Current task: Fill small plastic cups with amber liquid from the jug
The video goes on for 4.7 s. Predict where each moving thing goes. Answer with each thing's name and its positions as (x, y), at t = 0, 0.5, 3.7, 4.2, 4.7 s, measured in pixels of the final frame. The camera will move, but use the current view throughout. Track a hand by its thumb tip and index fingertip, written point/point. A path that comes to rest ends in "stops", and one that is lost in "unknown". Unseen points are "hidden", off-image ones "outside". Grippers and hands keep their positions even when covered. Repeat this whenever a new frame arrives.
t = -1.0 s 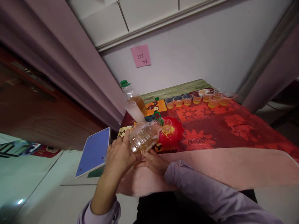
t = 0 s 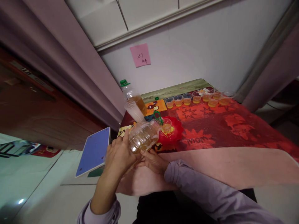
clear plastic jug with green handle: (143, 136) (143, 136) (123, 150) stops
small clear plastic cup: hidden hidden hidden (141, 128) (166, 124)
left hand: (137, 150)/(127, 130) (138, 150)/(128, 130) (135, 162)/(116, 154) stops
right hand: (140, 151)/(135, 148) (139, 150)/(136, 145) (138, 136)/(133, 134) (139, 134)/(134, 133) (164, 126)/(164, 128)

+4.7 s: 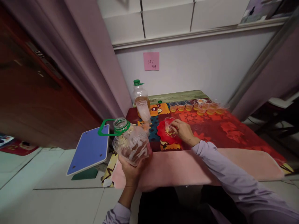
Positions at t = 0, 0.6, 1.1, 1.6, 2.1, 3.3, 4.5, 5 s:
clear plastic jug with green handle: (132, 144) (130, 143) (132, 142) (147, 136) (148, 137) (151, 135) stops
right hand: (171, 126)/(170, 128) (160, 132)/(159, 127) (147, 159)/(145, 138) (152, 152)/(143, 141) (149, 154)/(141, 146) (152, 150)/(143, 145) stops

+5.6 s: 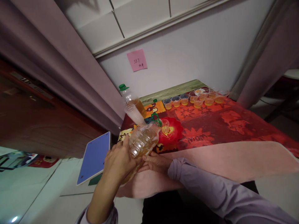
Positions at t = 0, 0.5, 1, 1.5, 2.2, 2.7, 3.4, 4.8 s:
small clear plastic cup: (165, 127) (165, 127) (165, 127) (165, 127) (165, 127) (165, 127) (165, 127) (161, 122)
left hand: (139, 155)/(129, 139) (139, 155)/(130, 139) (139, 156)/(130, 139) (139, 155)/(129, 139) (139, 155)/(129, 139) (139, 155)/(128, 138) (143, 155)/(124, 135) unknown
right hand: (141, 159)/(135, 152) (141, 160)/(135, 152) (141, 159)/(135, 152) (141, 159)/(136, 153) (141, 159)/(136, 154) (142, 159)/(136, 152) (143, 158)/(138, 147) (159, 122)/(161, 109)

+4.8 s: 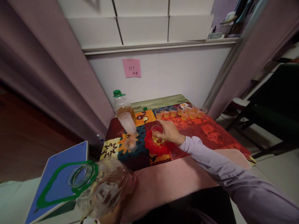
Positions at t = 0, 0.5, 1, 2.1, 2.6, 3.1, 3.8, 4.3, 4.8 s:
clear plastic jug with green handle: hidden hidden (107, 189) (112, 178) (112, 175) (111, 176) (106, 179) (127, 160) (133, 157)
small clear plastic cup: (157, 133) (176, 116) (176, 117) stops
small clear plastic cup: (132, 144) (132, 144) (132, 144) (131, 144) (161, 135) (160, 138) stops
right hand: (155, 133)/(156, 120) (174, 117)/(177, 108) (171, 116)/(175, 109) (133, 148)/(131, 147) (163, 137)/(161, 138) (164, 141)/(161, 138) (130, 170)/(125, 165) (132, 184)/(130, 161) (135, 178)/(127, 164)

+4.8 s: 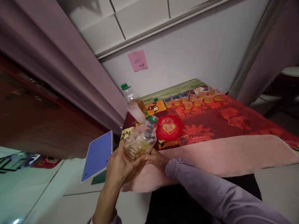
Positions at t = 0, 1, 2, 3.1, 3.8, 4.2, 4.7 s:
clear plastic jug with green handle: (140, 141) (144, 137) stops
left hand: (141, 156)/(128, 141) (142, 150)/(132, 137) (143, 149)/(132, 135) (143, 147)/(133, 133) (143, 148)/(133, 134) stops
right hand: (140, 157)/(136, 147) (142, 150)/(137, 148) (142, 148)/(137, 146) stops

